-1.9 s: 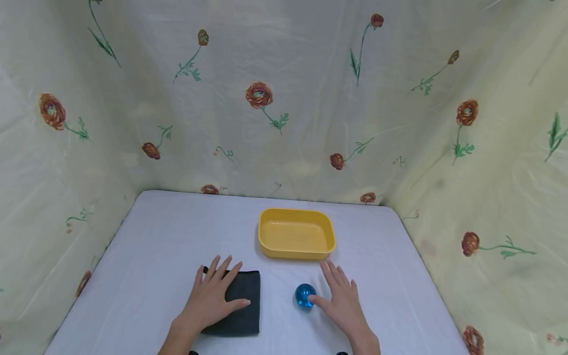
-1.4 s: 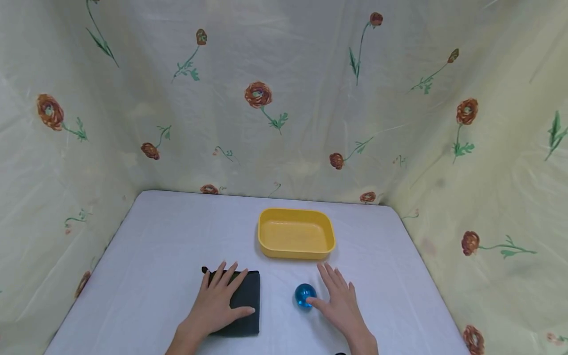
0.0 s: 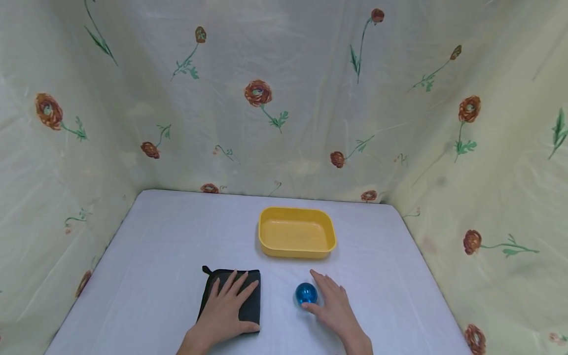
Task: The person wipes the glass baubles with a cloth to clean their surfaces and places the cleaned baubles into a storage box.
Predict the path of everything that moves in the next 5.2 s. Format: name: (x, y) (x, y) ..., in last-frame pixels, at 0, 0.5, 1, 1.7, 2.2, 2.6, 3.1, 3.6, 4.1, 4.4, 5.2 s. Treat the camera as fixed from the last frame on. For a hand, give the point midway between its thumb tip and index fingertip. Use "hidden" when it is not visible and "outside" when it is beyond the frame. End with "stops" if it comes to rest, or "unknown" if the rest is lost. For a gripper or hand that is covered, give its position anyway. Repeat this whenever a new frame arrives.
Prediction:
right hand: (314, 279) (314, 280) (313, 280) (311, 283) (311, 284) (311, 284) (310, 285) (310, 288) (310, 288) (309, 290) (308, 294)

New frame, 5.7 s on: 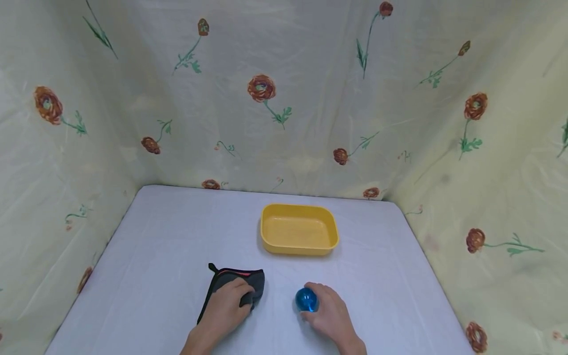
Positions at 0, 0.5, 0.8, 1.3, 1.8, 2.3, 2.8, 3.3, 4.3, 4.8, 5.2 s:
dark gray cloth: (234, 292) (240, 287) (244, 285) (247, 286) (249, 286) (250, 286) (250, 285) (253, 283) (258, 279) stops
blue glass ball: (306, 300) (307, 299) (306, 298) (307, 296) (306, 296) (304, 294) (301, 292) (296, 290) (288, 283) (283, 281) (283, 280)
left hand: (265, 290) (267, 286) (268, 283) (267, 278) (267, 275) (266, 270) (266, 267) (267, 265) (271, 257) (274, 257) (278, 256)
right hand: (310, 290) (311, 289) (310, 288) (312, 284) (311, 283) (309, 282) (306, 279) (301, 277) (294, 271) (290, 271) (290, 271)

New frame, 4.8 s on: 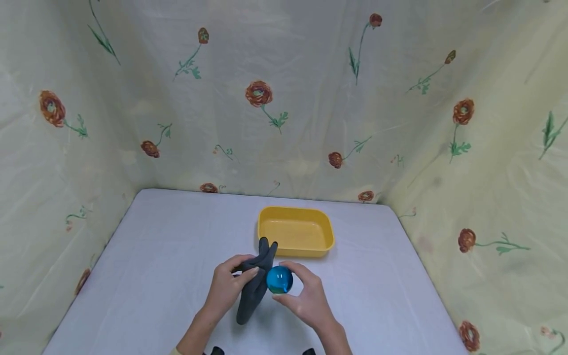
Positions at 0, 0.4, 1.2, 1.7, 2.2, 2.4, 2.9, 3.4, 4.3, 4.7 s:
dark gray cloth: (256, 279) (257, 279) (257, 281) (256, 278) (255, 277) (256, 277) (257, 279) (259, 278) (260, 272) (258, 267)
blue glass ball: (280, 280) (280, 280) (279, 277) (276, 277) (273, 276) (273, 277) (273, 277) (275, 275) (275, 270) (272, 264)
left hand: (271, 257) (275, 256) (276, 254) (276, 250) (276, 249) (278, 249) (280, 252) (281, 252) (281, 247) (280, 245)
right hand: (286, 270) (286, 270) (285, 267) (281, 269) (281, 267) (282, 268) (284, 269) (285, 268) (285, 262) (283, 257)

